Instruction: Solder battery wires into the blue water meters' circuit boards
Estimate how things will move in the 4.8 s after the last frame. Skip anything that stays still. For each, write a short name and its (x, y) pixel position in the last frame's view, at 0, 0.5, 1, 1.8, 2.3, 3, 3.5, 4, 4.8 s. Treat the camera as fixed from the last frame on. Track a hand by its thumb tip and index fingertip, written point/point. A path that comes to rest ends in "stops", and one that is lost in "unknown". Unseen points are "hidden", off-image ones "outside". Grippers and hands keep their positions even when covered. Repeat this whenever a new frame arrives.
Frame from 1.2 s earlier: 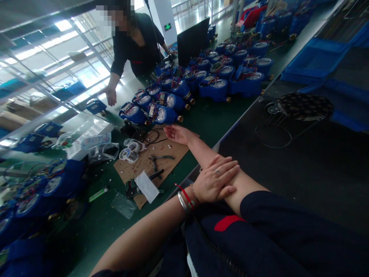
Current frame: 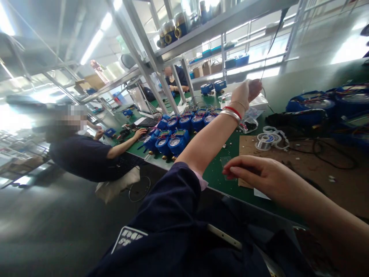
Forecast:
white and blue gel patch: (201, 182) (193, 177) (199, 182) (198, 172) (200, 171) (202, 169) (201, 167) (205, 168) hidden
left hand: (242, 82)/(258, 82) (224, 91)/(238, 92) (236, 106)/(246, 107) (244, 115)/(257, 117) (248, 118)/(253, 118) (247, 113)/(252, 112) (242, 111)/(247, 108) (238, 109)/(240, 109) (255, 115)/(259, 115)
right hand: (230, 168)/(225, 169) (198, 185)/(196, 180) (200, 172)/(200, 177) (197, 164)/(194, 163) (201, 166)/(201, 164) (205, 169)/(209, 157) (216, 171)/(217, 168) (215, 179)/(216, 169) (194, 186)/(186, 169)

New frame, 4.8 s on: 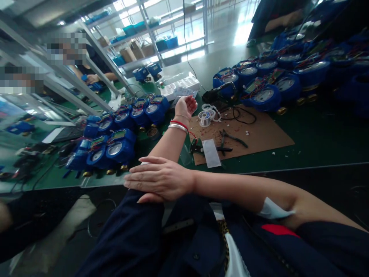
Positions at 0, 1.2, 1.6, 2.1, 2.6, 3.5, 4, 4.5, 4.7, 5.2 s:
white and blue gel patch: (211, 153) (210, 154) (205, 146) (198, 141) (204, 137) (198, 142) (201, 148) (199, 144) stops
left hand: (188, 97)/(191, 96) (197, 130)/(199, 132) (205, 137)/(207, 134) (199, 137)/(200, 137) (197, 140)/(203, 132) (186, 137)/(189, 137) (193, 139)/(193, 143) (189, 136)/(191, 140) stops
right hand: (139, 201)/(125, 184) (212, 139)/(209, 133) (207, 132)/(206, 132) (205, 129)/(205, 130) (206, 129)/(200, 138) (203, 141)/(199, 137) (199, 145)/(200, 149) (197, 140)/(198, 146) stops

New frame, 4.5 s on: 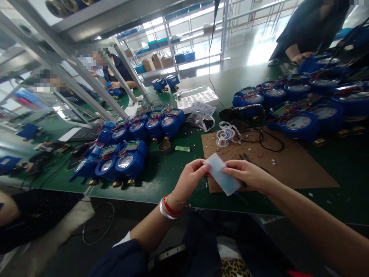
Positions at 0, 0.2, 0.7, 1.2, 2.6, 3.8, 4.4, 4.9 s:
white and blue gel patch: (222, 174) (223, 175) (222, 175) (222, 172) (231, 160) (222, 144) (219, 150) (216, 157)
printed plastic pouch: (202, 110) (202, 110) (202, 110) (202, 110) (198, 107) (196, 172) (197, 174) (201, 174)
left hand: (212, 165)/(213, 168) (210, 165)/(211, 170) (211, 164)/(211, 166) (208, 159)/(209, 163) (201, 95)/(193, 91) (206, 173)/(204, 176) (206, 174)/(202, 175) (207, 176)/(203, 175)
right hand: (221, 170)/(219, 176) (221, 170)/(219, 175) (221, 172)/(217, 172) (220, 170)/(217, 170) (232, 156)/(224, 158) (217, 154)/(218, 145) (215, 160)/(214, 152) (214, 164)/(213, 157)

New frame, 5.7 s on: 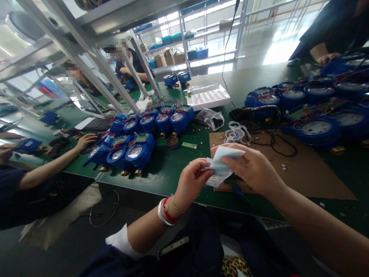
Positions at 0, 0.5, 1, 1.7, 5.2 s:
white and blue gel patch: (120, 240) (120, 240) (120, 240) (120, 240) (110, 199)
left hand: (215, 172)/(211, 172) (215, 171)/(213, 170) (215, 171)/(214, 169) (211, 164)/(216, 164) unknown
right hand: (221, 160)/(215, 150) (221, 160)/(217, 157) (219, 162)/(212, 158) (218, 159)/(212, 158) (151, 186)/(125, 197)

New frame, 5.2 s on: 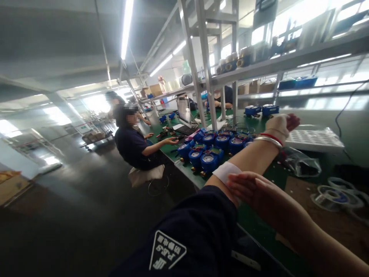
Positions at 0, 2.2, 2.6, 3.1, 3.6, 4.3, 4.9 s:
white and blue gel patch: (227, 174) (260, 218) stops
right hand: (251, 180)/(238, 176) outside/(343, 129) (361, 153)/(348, 148) (325, 155)/(317, 152) (321, 153)/(317, 151) (308, 155)/(306, 153) (313, 158)/(313, 155)

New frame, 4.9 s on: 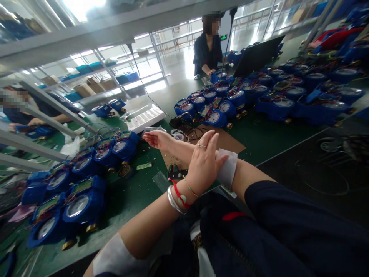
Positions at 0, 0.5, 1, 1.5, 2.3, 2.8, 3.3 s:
white and blue gel patch: (227, 168) (232, 163) (231, 166) (225, 166) hidden hidden (237, 160)
left hand: (227, 155)/(223, 139) (219, 177)/(215, 170) (214, 175)/(213, 176) (207, 175)/(207, 177) (240, 182)/(243, 157) (241, 183)/(244, 161) (234, 182)/(244, 162)
right hand: (149, 134)/(145, 132) (157, 107)/(153, 103) (163, 108)/(160, 104) (161, 109)/(157, 106) (146, 119)/(143, 116) (147, 113)/(145, 110) (149, 120)/(147, 117)

